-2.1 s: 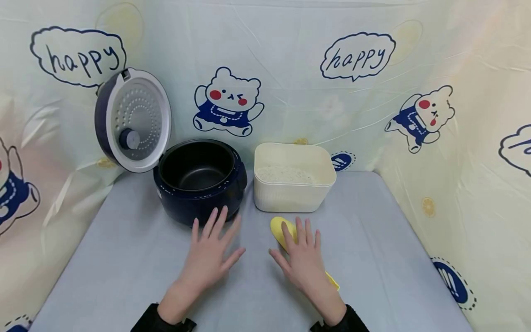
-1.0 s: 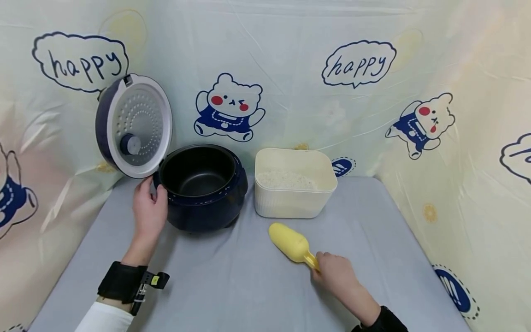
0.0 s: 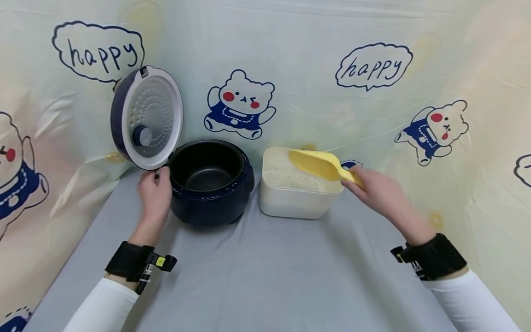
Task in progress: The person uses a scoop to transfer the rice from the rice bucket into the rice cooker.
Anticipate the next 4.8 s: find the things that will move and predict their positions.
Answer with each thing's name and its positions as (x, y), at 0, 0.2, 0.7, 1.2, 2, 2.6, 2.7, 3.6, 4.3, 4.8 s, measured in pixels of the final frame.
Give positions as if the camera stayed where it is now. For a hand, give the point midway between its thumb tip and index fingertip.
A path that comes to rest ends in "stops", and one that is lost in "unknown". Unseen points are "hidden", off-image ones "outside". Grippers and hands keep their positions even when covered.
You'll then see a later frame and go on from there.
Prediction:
yellow plastic scoop: (326, 167) (322, 177) (323, 182) (314, 182) (300, 181) (298, 181) (300, 179) (312, 163) (279, 146) (256, 148)
right hand: (339, 184) (336, 184) (334, 184) (328, 180) (306, 181) (308, 181) (309, 180) (324, 172) (295, 151) (270, 145)

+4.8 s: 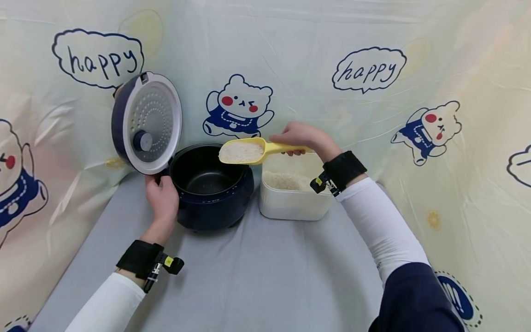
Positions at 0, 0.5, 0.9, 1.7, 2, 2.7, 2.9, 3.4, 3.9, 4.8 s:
yellow plastic scoop: (256, 150) (248, 152) (245, 151) (237, 148) (237, 147) (259, 146) (276, 147) (312, 160) (324, 173) (313, 180)
right hand: (269, 147) (261, 146) (257, 146) (250, 143) (252, 142) (277, 148) (293, 151) (327, 164) (336, 171) (320, 176)

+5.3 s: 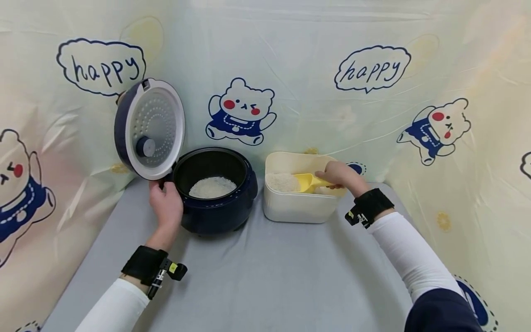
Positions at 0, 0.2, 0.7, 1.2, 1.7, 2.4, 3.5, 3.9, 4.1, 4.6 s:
yellow plastic scoop: (309, 182) (307, 182) (301, 184) (302, 181) (310, 176) (309, 169) (263, 159) (255, 155) (253, 155) (248, 155)
right hand: (315, 179) (312, 180) (306, 182) (313, 179) (325, 179) (322, 176) (279, 158) (268, 151) (265, 150) (261, 149)

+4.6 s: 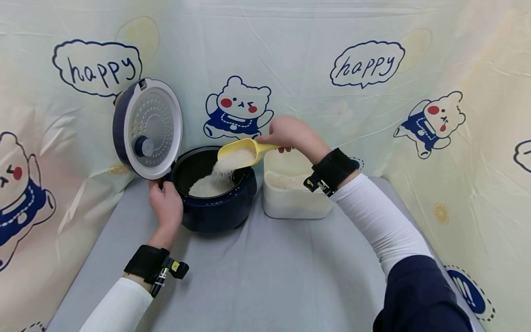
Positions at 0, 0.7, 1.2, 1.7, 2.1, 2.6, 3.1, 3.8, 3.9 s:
yellow plastic scoop: (246, 152) (236, 148) (238, 150) (259, 150) (294, 151) (318, 162) (324, 172) (324, 178) (324, 178)
right hand: (259, 146) (252, 146) (257, 147) (276, 150) (309, 155) (333, 165) (333, 170) (329, 174) (328, 174)

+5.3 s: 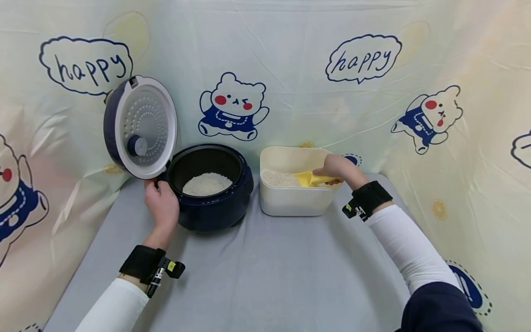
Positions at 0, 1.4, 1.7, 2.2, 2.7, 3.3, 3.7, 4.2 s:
yellow plastic scoop: (308, 179) (298, 179) (297, 179) (298, 175) (307, 169) (297, 162) (280, 158) (253, 151)
right hand: (311, 177) (303, 178) (304, 177) (310, 174) (319, 172) (309, 167) (293, 161) (267, 155)

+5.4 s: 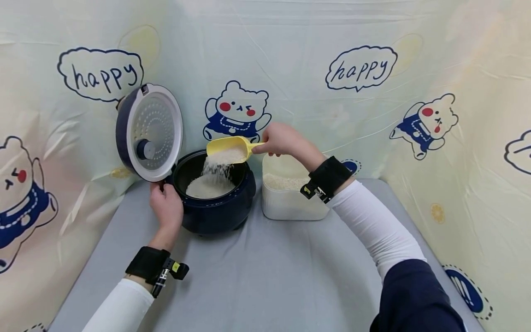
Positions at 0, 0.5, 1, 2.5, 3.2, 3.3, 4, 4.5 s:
yellow plastic scoop: (237, 149) (235, 148) (237, 147) (314, 166) (319, 172) (320, 174) (316, 182) (311, 183)
right hand: (254, 153) (252, 153) (254, 153) (326, 175) (325, 173) (326, 173) (317, 181) (313, 183)

